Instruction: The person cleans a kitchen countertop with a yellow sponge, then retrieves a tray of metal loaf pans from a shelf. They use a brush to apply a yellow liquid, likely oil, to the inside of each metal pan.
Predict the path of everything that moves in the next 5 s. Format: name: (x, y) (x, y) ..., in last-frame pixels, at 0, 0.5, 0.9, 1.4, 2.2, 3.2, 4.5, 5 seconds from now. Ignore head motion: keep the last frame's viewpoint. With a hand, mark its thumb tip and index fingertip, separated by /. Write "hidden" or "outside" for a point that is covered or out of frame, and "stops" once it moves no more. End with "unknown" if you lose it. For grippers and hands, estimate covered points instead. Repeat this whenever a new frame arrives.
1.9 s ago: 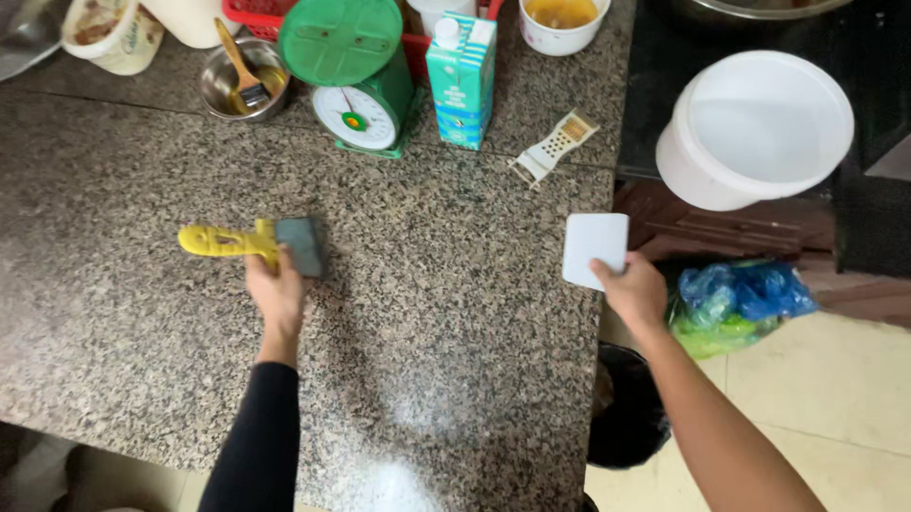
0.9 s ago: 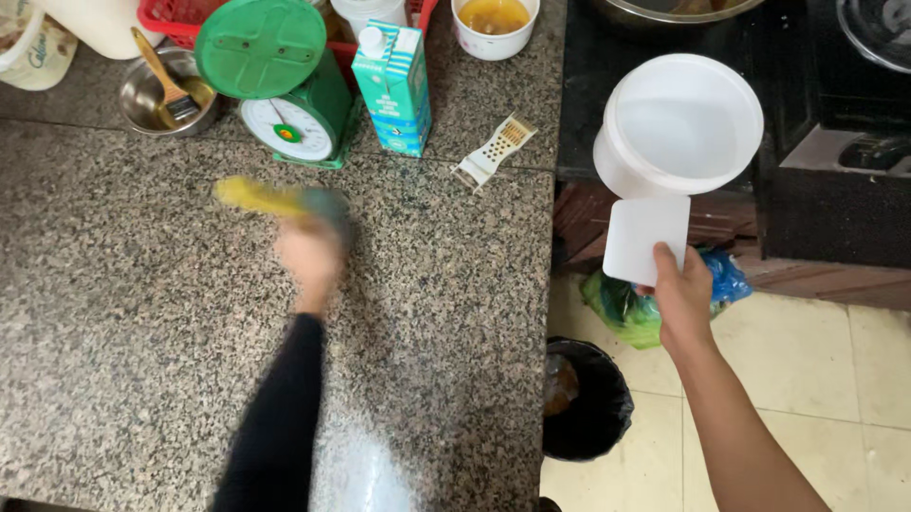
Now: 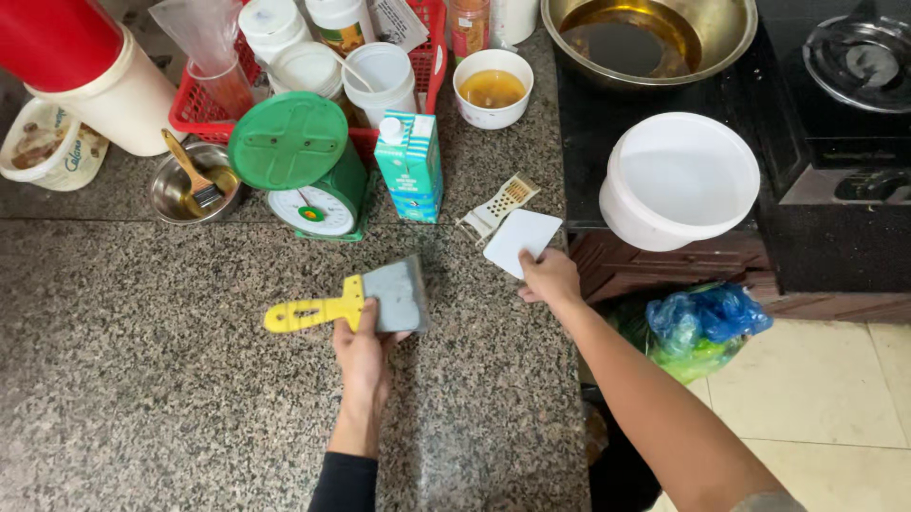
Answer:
yellow-handled metal scraper: (352, 304) (644, 365) outside hidden outside hidden hidden hidden
white plastic dough scraper: (521, 242) (501, 232) stops
left hand: (370, 302)/(371, 294) (566, 298)/(586, 289) outside unknown
right hand: (521, 256)/(524, 272) (644, 369)/(630, 337) outside outside outside outside unknown

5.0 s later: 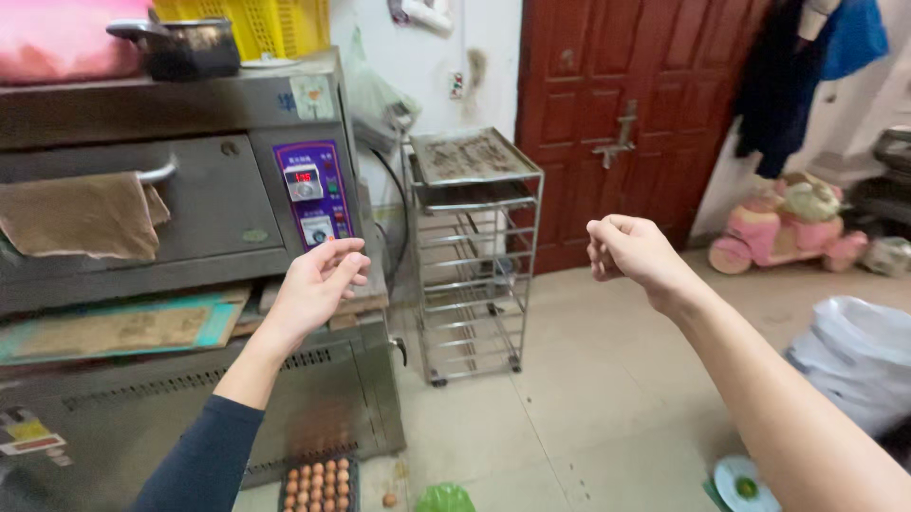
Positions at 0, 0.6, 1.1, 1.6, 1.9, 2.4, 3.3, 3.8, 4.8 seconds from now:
baking tray of metal loaf pans: hidden outside outside outside outside outside (387, 115) (582, 448) hidden
metal loaf pan: hidden hidden outside outside outside outside (430, 115) outside hidden
left hand: (358, 259)/(364, 247) (298, 11)/(286, 9) outside outside outside outside (447, 175)/(409, 157) outside unknown
right hand: (590, 229)/(601, 251) (411, 39)/(411, 45) (288, 3)/outside outside outside outside (348, 98)/(331, 107) (439, 453)/(432, 479) unknown

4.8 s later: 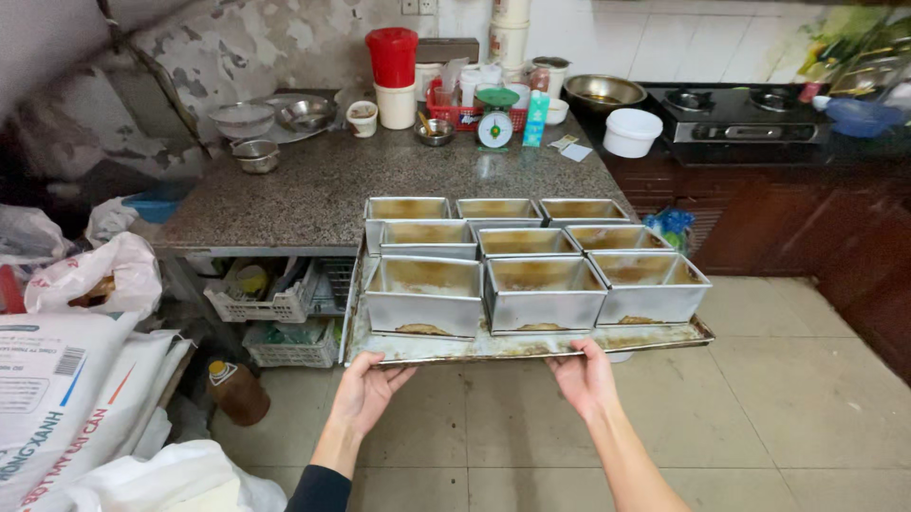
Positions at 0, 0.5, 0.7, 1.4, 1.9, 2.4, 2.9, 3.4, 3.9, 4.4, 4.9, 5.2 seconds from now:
baking tray of metal loaf pans: (521, 284) (458, 245) (436, 231) (416, 214) (421, 125) stops
metal loaf pan: (423, 294) (383, 238) (365, 222) (360, 130) stops
left hand: (379, 350)/(395, 339) (351, 287)/(362, 282) (334, 261)/(344, 259) (394, 222)/(388, 232) (601, 301)/(636, 273) outside unknown
right hand: (574, 337)/(566, 328) (489, 274)/(485, 269) (462, 251)/(456, 248) (447, 238)/(440, 251) (676, 267)/(637, 237) unknown

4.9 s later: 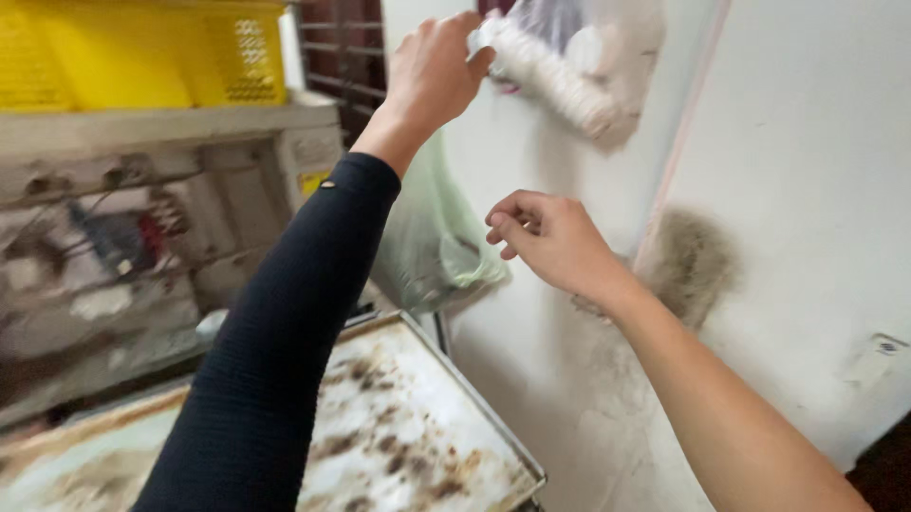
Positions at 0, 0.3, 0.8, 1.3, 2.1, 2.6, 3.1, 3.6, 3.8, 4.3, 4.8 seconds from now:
left hand: (489, 50)/(476, 42) (405, 238)/(365, 244) unknown
right hand: (499, 221)/(494, 225) (436, 426)/(429, 416) unknown

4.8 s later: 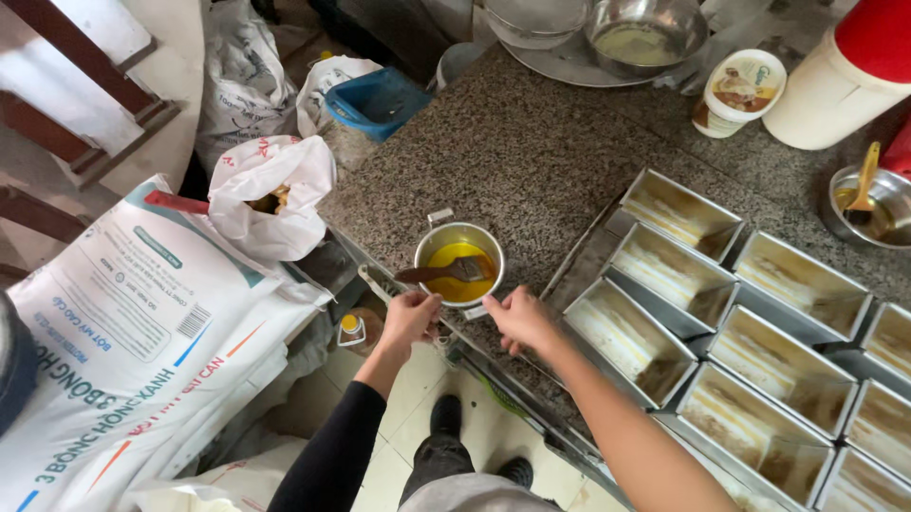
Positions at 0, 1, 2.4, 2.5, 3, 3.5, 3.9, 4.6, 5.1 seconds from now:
metal loaf pan: (629, 341) (629, 341) (629, 341) (629, 341) (629, 341) (629, 341) (629, 341) (607, 342) (725, 362)
dark wooden-handled brush: (444, 272) (400, 249) (387, 254) (383, 249) (398, 227) (398, 248) (390, 230) (527, 256) (676, 353)
left hand: (437, 294)/(435, 306) (402, 234)/(407, 245) (388, 244)/(399, 248) (386, 240)/(395, 246) (409, 219)/(401, 221) (399, 238)/(408, 240) (392, 224)/(395, 226) (513, 236)/(532, 242) (677, 351)/(682, 343)
right hand: (486, 298)/(501, 319) (482, 286)/(471, 313) (480, 285)/(461, 315) (479, 285)/(461, 314) (480, 282)/(467, 317) (485, 283)/(467, 313) (483, 283)/(468, 320) (611, 402)/(680, 341) (709, 434)/(873, 399)

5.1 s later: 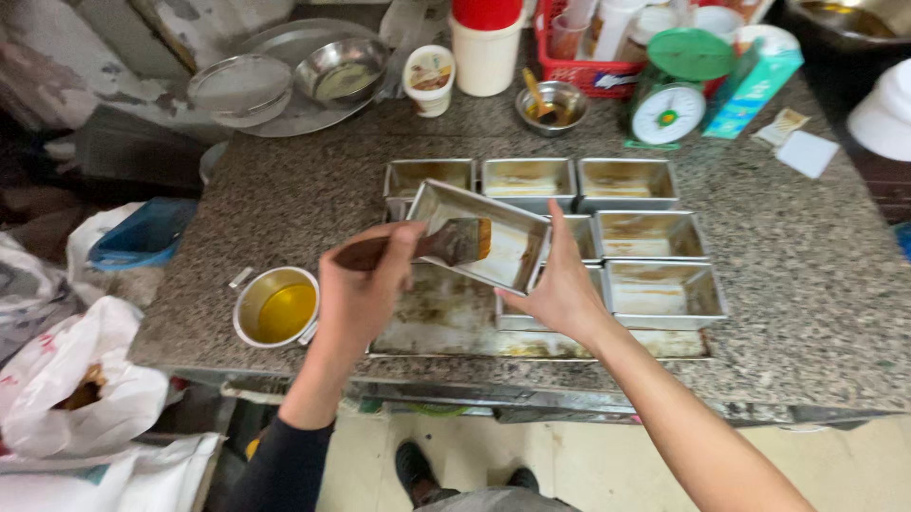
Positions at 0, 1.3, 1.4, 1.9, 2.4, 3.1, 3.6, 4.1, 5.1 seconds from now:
metal loaf pan: (477, 236) (620, 244) (615, 240) (595, 238) (587, 240) (586, 223) (580, 215) (581, 210) (576, 223)
dark wooden-handled brush: (420, 246) (621, 250) (612, 246) (584, 234) (583, 249) (541, 183) (580, 243) (591, 229) (539, 231)
left hand: (405, 241)/(417, 236) (645, 254)/(643, 242) (638, 248)/(636, 233) (609, 239)/(609, 228) (604, 260)/(601, 246) (561, 227)/(561, 216) (586, 238)/(591, 230) (604, 247)/(601, 235) (572, 232)/(576, 223)
right hand: (500, 291)/(554, 200) (606, 310)/(717, 273) (601, 305)/(711, 269) (588, 303)/(689, 254) (584, 309)/(679, 250) (574, 290)/(674, 245) (570, 276)/(671, 242) (567, 277)/(670, 239) (573, 294)/(670, 235)

